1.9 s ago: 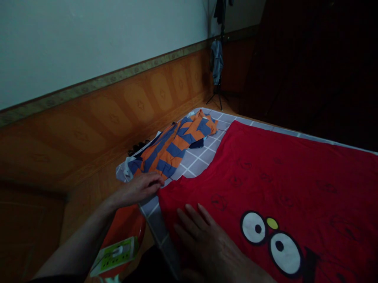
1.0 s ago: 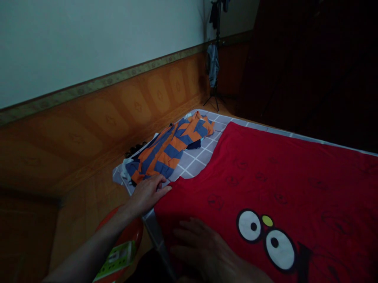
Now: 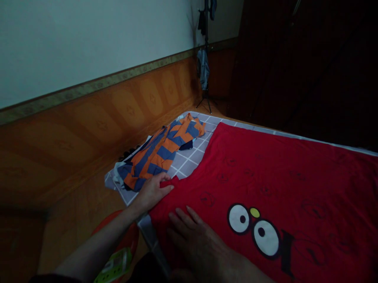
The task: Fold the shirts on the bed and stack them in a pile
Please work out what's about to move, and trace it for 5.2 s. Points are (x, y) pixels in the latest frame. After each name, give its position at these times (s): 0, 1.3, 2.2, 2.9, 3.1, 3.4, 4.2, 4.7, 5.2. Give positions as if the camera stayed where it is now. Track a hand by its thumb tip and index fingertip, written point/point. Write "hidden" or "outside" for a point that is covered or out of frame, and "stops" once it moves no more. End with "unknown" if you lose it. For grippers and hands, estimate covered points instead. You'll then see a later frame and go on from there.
red T-shirt with cartoon eyes: (266, 195) (265, 193) (266, 193) (269, 192) (270, 193) (270, 193) (260, 205) (257, 208) (257, 208)
left hand: (173, 186)/(172, 183) (170, 229)/(176, 220) (161, 239)/(182, 235) (166, 220)/(172, 212) (177, 203)/(182, 191) (205, 187)/(212, 170) (160, 245)/(175, 250) (167, 224)/(186, 226) (163, 231)/(180, 238)
right hand: (166, 279)/(165, 229) (186, 222)/(183, 195) (200, 216)/(195, 199) (187, 228)/(185, 206) (188, 225)/(187, 203) (186, 228)/(187, 204) outside outside outside

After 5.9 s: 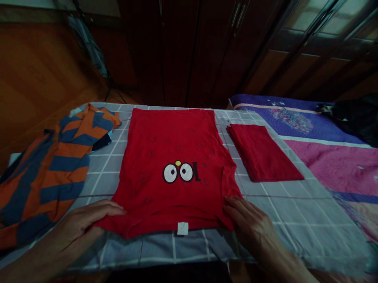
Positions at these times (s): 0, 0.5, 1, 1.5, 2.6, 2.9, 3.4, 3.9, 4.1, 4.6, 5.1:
red T-shirt with cartoon eyes: (176, 159) (175, 161) (173, 164) (177, 144) (176, 147) (175, 147) (173, 141) stops

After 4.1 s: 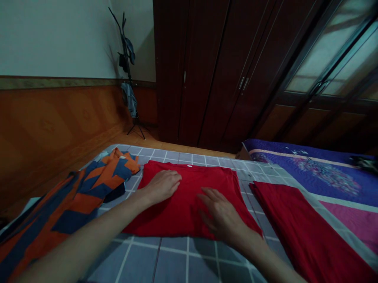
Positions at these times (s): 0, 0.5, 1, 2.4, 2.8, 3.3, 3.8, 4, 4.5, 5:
left hand: (178, 183)/(179, 185) (186, 182)/(183, 169) unknown
right hand: (204, 209)/(196, 198) (209, 185)/(218, 174) (198, 176)/(202, 169) (211, 165)/(215, 169) (215, 166)/(217, 166) (204, 174)/(209, 165) (180, 193)/(185, 180) stops

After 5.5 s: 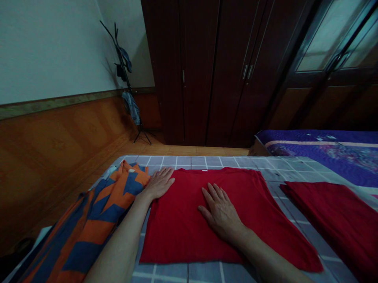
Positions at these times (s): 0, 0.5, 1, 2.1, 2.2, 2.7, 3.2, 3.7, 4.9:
left hand: (175, 180)/(176, 170) (192, 189)/(192, 174) (193, 213)/(196, 192) (175, 226)/(170, 202) (172, 221)/(167, 199) (203, 223)/(194, 199) (194, 217)/(191, 197) (196, 218)/(190, 197) (224, 245)/(221, 216)
right hand: (201, 206)/(202, 189) (200, 207)/(203, 188) (203, 205)/(204, 188) (201, 206)/(204, 188) (201, 205)/(204, 188) (204, 208)/(204, 190) (200, 221)/(200, 198) (239, 222)/(243, 200) (222, 235)/(217, 213)

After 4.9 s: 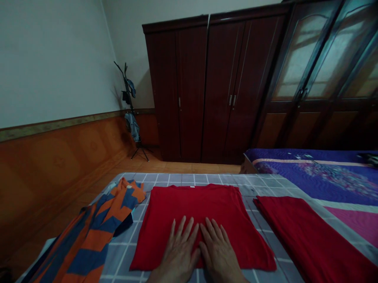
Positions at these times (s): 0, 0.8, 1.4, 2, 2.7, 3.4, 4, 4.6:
red T-shirt with cartoon eyes: (197, 223) (197, 223) (197, 223) (197, 221) (178, 221) (167, 221) stops
left hand: (200, 250)/(201, 225) (188, 223)/(187, 206) (183, 214)/(181, 198) (157, 223)/(157, 208) (140, 208)/(142, 202) (149, 216)/(149, 204) (145, 219)/(149, 205) (146, 221)/(149, 206)
right hand: (200, 242)/(199, 224) (212, 223)/(217, 206) (215, 206)/(220, 193) (249, 234)/(258, 238) (216, 204)/(218, 198) (142, 248)/(138, 239) (139, 263)/(132, 263) (139, 257)/(136, 252)

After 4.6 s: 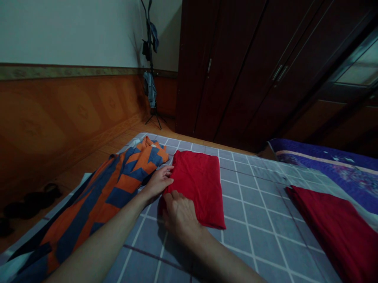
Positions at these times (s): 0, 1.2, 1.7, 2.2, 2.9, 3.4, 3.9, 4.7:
left hand: (174, 181)/(175, 169) (194, 208)/(190, 180) (199, 211)/(193, 184) (198, 211)/(194, 183) (198, 210)/(194, 184) stops
right hand: (169, 209)/(165, 204) (202, 174)/(201, 165) (193, 159)/(189, 156) (183, 144)/(178, 146) (184, 160)/(188, 149) (209, 160)/(214, 152) (179, 173)/(178, 161) (205, 181)/(212, 166)

